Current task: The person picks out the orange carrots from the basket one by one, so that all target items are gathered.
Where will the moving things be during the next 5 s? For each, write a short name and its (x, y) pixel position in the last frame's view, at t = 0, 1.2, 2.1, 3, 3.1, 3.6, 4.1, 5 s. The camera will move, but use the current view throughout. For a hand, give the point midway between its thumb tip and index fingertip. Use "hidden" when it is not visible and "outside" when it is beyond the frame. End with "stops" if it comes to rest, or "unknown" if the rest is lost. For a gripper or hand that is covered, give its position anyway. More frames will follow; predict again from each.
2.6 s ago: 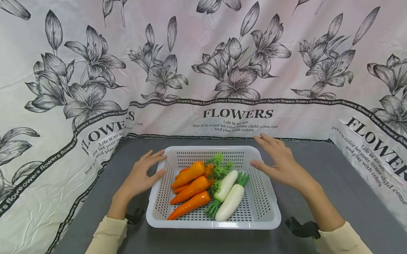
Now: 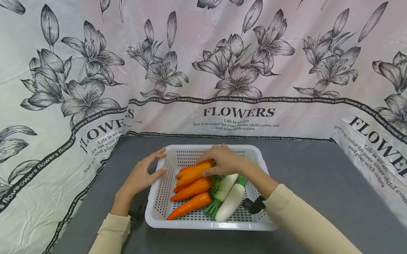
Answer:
orange carrot with green leaves: (196, 172) (259, 139) (277, 157) (270, 160) (271, 160) (272, 159) (273, 161) (272, 163)
right hand: (202, 169) (268, 138) (284, 157) (274, 161) (274, 161) (275, 161) (276, 162) (273, 140)

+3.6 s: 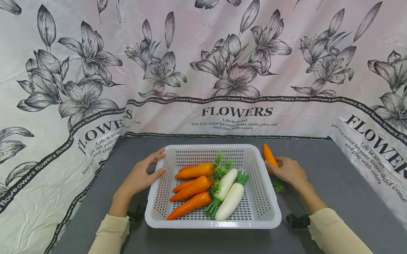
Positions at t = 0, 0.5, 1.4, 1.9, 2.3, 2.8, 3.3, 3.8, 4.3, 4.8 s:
right hand: (273, 160) (275, 161) (271, 139) (244, 136) (220, 150) (206, 165) (203, 168) (206, 164) (203, 168) (206, 170)

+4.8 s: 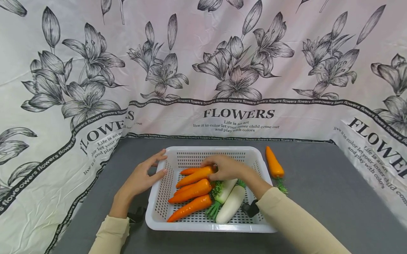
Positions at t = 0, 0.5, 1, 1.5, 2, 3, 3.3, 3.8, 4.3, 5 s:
orange carrot with green leaves: (197, 175) (200, 174) (201, 171) (200, 169) (198, 156) (204, 143) (212, 133) (230, 123) (256, 125) (283, 145)
right hand: (207, 172) (209, 172) (208, 170) (208, 167) (207, 157) (211, 145) (219, 136) (237, 126) (261, 127) (287, 147)

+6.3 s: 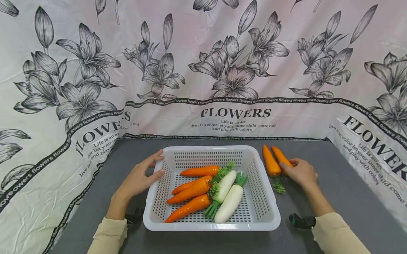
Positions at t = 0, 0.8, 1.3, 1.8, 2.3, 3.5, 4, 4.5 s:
right hand: (288, 162) (288, 161) (283, 145) (260, 134) (238, 134) (205, 162) (198, 170) (196, 177)

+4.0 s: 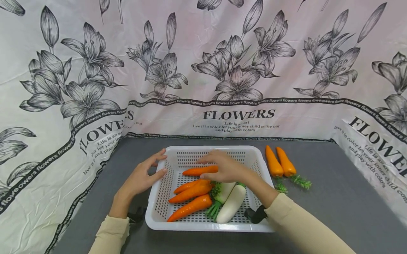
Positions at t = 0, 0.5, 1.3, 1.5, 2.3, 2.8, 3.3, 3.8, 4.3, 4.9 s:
dark orange carrot with green leaves: (193, 190) (193, 190) (192, 191) (192, 190) (196, 175) (197, 173) (193, 167) (194, 157) (198, 147) (205, 138)
right hand: (201, 170) (198, 177) (200, 186) (201, 187) (205, 174) (205, 173) (203, 167) (203, 159) (207, 150) (213, 141)

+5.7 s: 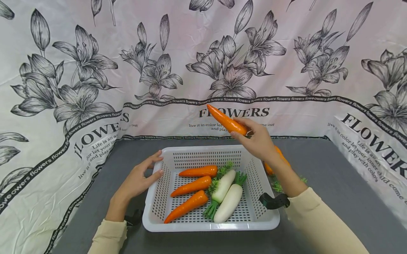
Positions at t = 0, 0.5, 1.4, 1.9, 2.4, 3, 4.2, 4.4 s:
dark orange carrot with green leaves: (228, 122) (264, 130) (296, 154) (295, 159) (294, 158) (293, 159) (296, 170) hidden
right hand: (236, 126) (270, 134) (299, 155) (298, 161) (297, 162) (298, 161) (270, 137) (258, 136)

